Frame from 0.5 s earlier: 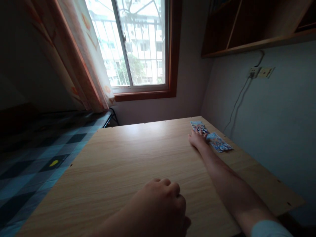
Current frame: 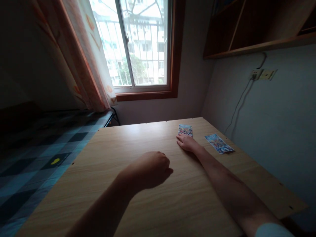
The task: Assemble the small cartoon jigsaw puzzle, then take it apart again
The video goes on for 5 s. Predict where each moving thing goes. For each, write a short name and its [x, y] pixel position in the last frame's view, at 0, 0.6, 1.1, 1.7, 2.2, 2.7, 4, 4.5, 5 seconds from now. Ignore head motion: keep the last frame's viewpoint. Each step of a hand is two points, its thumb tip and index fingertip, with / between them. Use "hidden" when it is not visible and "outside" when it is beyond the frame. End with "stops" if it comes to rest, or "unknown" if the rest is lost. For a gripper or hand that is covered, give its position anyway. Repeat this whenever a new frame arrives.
small cartoon jigsaw puzzle: [186, 132] [152, 162] [150, 165] [152, 165] [153, 161] [154, 157] [157, 164] stops
Bluey picture sheet: [219, 144] [219, 144] [219, 144] [219, 144] [215, 142] [171, 194] [162, 219] stops
left hand: [172, 169]/[166, 174] [140, 140]/[142, 140] [145, 142]/[145, 142] [149, 161]/[148, 149] [150, 161]/[147, 149] [148, 155]/[146, 148] [151, 162]/[151, 154] [144, 151]/[143, 153] [145, 149]/[143, 152]
right hand: [177, 142]/[176, 138] [147, 179]/[138, 177] [160, 148]/[159, 143] [172, 154]/[169, 146] [215, 148]/[216, 143] [180, 203]/[173, 189] outside/[161, 219] [172, 158]/[168, 153] [162, 148]/[162, 146]

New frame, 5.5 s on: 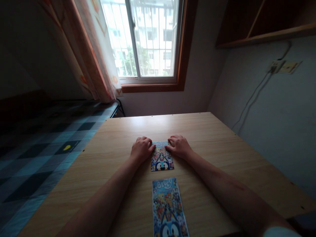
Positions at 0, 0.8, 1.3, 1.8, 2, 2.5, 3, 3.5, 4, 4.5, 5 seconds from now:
left hand: [154, 145]/[152, 145] [154, 146]/[152, 144] [152, 145]/[152, 144] [152, 145]/[152, 145] [151, 146]/[153, 145] [151, 146]/[155, 145] [153, 145]/[157, 144] [152, 145]/[157, 144] [153, 145]/[157, 144] [152, 145]/[155, 141] [149, 142]/[151, 139]

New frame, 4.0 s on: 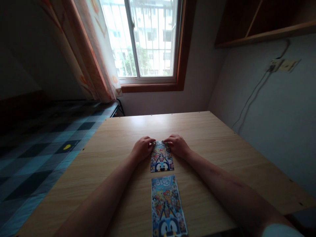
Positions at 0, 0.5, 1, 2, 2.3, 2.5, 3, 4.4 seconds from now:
left hand: [152, 144]/[157, 142] [151, 144]/[154, 140] [148, 141]/[150, 138] [157, 145]/[159, 147] [157, 145]/[159, 146] [157, 146]/[160, 147] [157, 146]/[160, 147] [156, 144]/[158, 142]

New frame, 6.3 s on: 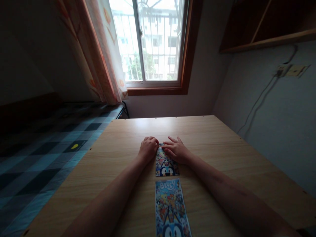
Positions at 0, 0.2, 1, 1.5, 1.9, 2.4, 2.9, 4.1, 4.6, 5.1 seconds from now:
left hand: [157, 144]/[158, 144] [157, 144]/[158, 145] [153, 141]/[154, 142] [156, 142]/[156, 145] [158, 143]/[159, 144] [159, 143]/[159, 146] [162, 146]/[164, 144] [165, 150]/[168, 146] [165, 151]/[168, 146] [165, 149]/[166, 150]
right hand: [165, 150]/[160, 147] [165, 150]/[160, 148] [166, 147]/[163, 146] [172, 140]/[173, 146] [170, 142]/[169, 146] [170, 143]/[170, 147] [169, 144]/[166, 144] [172, 144]/[170, 144] stops

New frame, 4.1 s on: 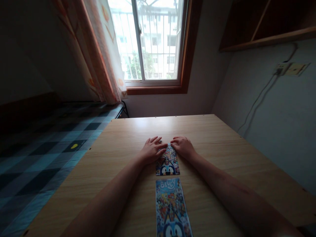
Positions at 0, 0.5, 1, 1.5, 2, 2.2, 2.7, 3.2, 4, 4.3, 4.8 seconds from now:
left hand: [166, 150]/[168, 145] [166, 150]/[168, 145] [165, 149]/[167, 149] [166, 150]/[167, 146] [166, 150]/[167, 146] [166, 150]/[167, 146] [166, 150]/[167, 146] [154, 140]/[155, 137] [156, 144]/[160, 144] [159, 145]/[160, 147] [161, 150]/[159, 151]
right hand: [172, 144]/[171, 143] [173, 144]/[172, 144] [174, 143]/[171, 143] [173, 143]/[172, 143] [173, 143]/[172, 143] [173, 143]/[172, 143] [174, 143]/[172, 143] [173, 144]/[171, 146] [174, 142]/[170, 140] [173, 145]/[171, 143] [172, 150]/[173, 152]

